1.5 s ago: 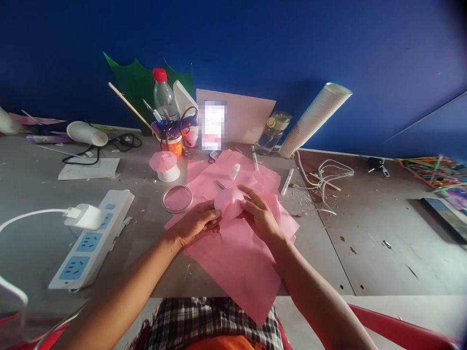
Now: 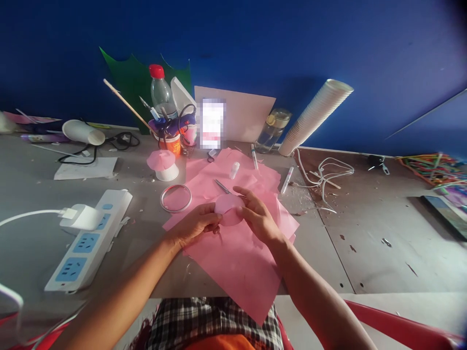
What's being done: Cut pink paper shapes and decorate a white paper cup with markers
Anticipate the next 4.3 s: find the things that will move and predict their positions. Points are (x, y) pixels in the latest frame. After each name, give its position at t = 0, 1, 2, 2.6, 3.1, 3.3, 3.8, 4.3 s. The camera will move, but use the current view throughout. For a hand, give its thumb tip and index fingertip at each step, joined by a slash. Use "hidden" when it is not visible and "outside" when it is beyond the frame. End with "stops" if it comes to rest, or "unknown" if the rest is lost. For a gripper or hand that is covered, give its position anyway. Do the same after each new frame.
left hand: (223, 217)/(222, 219) (222, 208)/(221, 212) (223, 209)/(226, 212) (218, 202)/(212, 209) (214, 199)/(211, 208) (212, 196)/(210, 207) (214, 198)/(209, 208) (232, 235)/(226, 191)

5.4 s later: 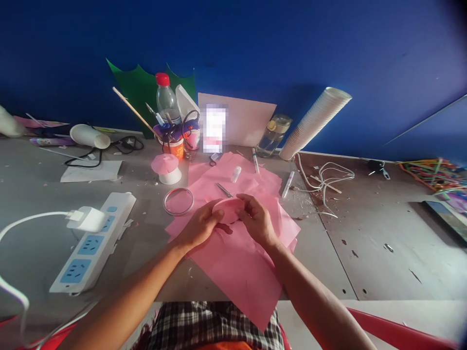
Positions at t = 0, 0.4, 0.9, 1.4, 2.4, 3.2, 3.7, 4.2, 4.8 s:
pink paper circle: (230, 210) (232, 206) (226, 208) (227, 210) (229, 204) (233, 205) (219, 191) (220, 197) (221, 203)
black-handled scissors: (225, 192) (225, 192) (225, 192) (225, 192) (225, 192) (225, 192) (225, 192) (237, 201) (242, 194)
left hand: (227, 210)/(231, 207) (227, 213)/(223, 222) (224, 209)/(219, 218) (223, 209)/(225, 215) (224, 210)/(220, 223) (224, 211)/(221, 224) (213, 200)/(214, 210) (212, 202)/(205, 207) (214, 205)/(211, 206)
right hand: (238, 210)/(236, 197) (243, 207)/(243, 191) (237, 215)/(240, 192) (235, 216)/(236, 193) (235, 213)/(240, 191) (240, 209)/(243, 191) (257, 197)/(261, 183) (240, 209)/(239, 198) (247, 203)/(245, 197)

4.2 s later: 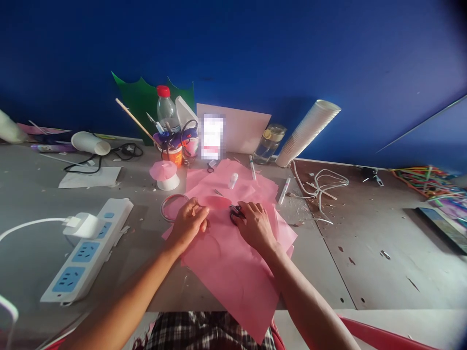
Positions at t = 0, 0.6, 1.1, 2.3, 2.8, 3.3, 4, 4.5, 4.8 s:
pink paper circle: (217, 203) (218, 209) (220, 208) (226, 219) (209, 213) (203, 209) stops
black-handled scissors: (233, 207) (238, 201) (249, 202) (246, 201) (240, 206) (222, 218) stops
left hand: (209, 209)/(202, 214) (212, 211)/(209, 212) (213, 214)/(211, 217) (221, 215)/(224, 209) (216, 210)/(214, 214) (212, 207)/(209, 210) stops
right hand: (237, 216)/(237, 204) (244, 209)/(242, 203) (255, 206)/(248, 200) (240, 211)/(248, 200) (235, 218)/(236, 205) (223, 232)/(222, 219) stops

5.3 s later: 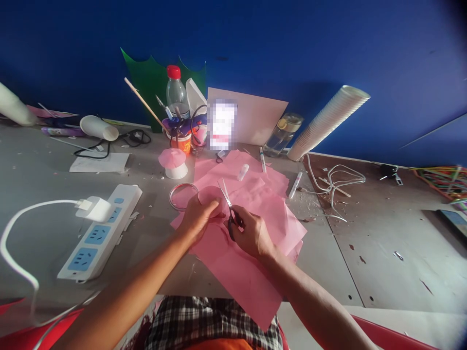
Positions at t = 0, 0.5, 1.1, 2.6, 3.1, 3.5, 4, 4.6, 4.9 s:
pink paper circle: (212, 199) (211, 199) (210, 198) (207, 200) (212, 197) (216, 196) (218, 200) (241, 206) (241, 205)
black-handled scissors: (231, 208) (231, 210) (231, 211) (229, 214) (242, 200) (242, 195) (238, 189) stops
left hand: (222, 198)/(218, 200) (222, 198)/(216, 201) (220, 199)/(211, 200) (215, 199)/(208, 202) (218, 197)/(218, 201) (220, 197)/(220, 193) (218, 199)/(223, 195) (231, 209)/(234, 201) (233, 209)/(232, 209)
right hand: (234, 222)/(228, 213) (234, 223)/(229, 214) (234, 223)/(228, 216) (235, 224)/(229, 219) (243, 212)/(242, 203) (244, 210)/(247, 194) (245, 207)/(243, 197) (249, 206)/(247, 203) (247, 208)/(246, 201)

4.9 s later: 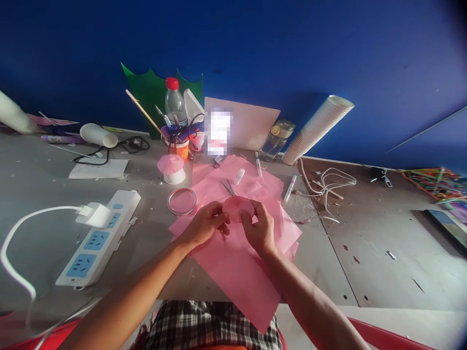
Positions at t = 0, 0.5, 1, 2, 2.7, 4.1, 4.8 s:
pink paper circle: (238, 209) (227, 219) (231, 216) (230, 220) stops
white paper cup: hidden hidden hidden hidden hidden (238, 192) (222, 209)
left hand: (230, 213)/(229, 213) (214, 215)/(223, 209) (216, 212)/(224, 207) (227, 219)/(229, 209) (227, 223)/(233, 209) (217, 210)/(215, 190) (226, 220)/(220, 193)
right hand: (243, 212)/(243, 205) (244, 227)/(234, 197) (225, 225)/(234, 196) (243, 206)/(242, 193) (298, 154)/(290, 154) (266, 180)/(256, 183) (234, 204)/(232, 206)

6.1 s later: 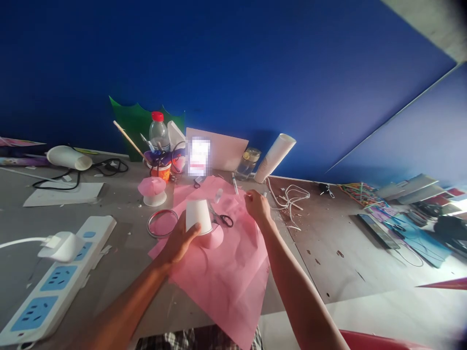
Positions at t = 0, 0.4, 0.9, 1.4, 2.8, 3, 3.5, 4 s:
white marker with teal band: (235, 185) (234, 181) (240, 192) (226, 224) (234, 222) (232, 224) (231, 224) (265, 201)
left hand: (200, 222)/(201, 211) (206, 229)/(202, 211) (199, 228)/(184, 202) (205, 239)/(210, 231) (222, 246)/(228, 242) (220, 247)/(227, 246) (225, 243)/(227, 250) (223, 261)/(219, 287)
right hand: (248, 196)/(246, 194) (237, 189)/(236, 186) (252, 200)/(243, 193) (248, 233)/(230, 217) (236, 224)/(226, 237) (237, 227)/(226, 240) (237, 225)/(228, 234) (282, 200)/(267, 207)

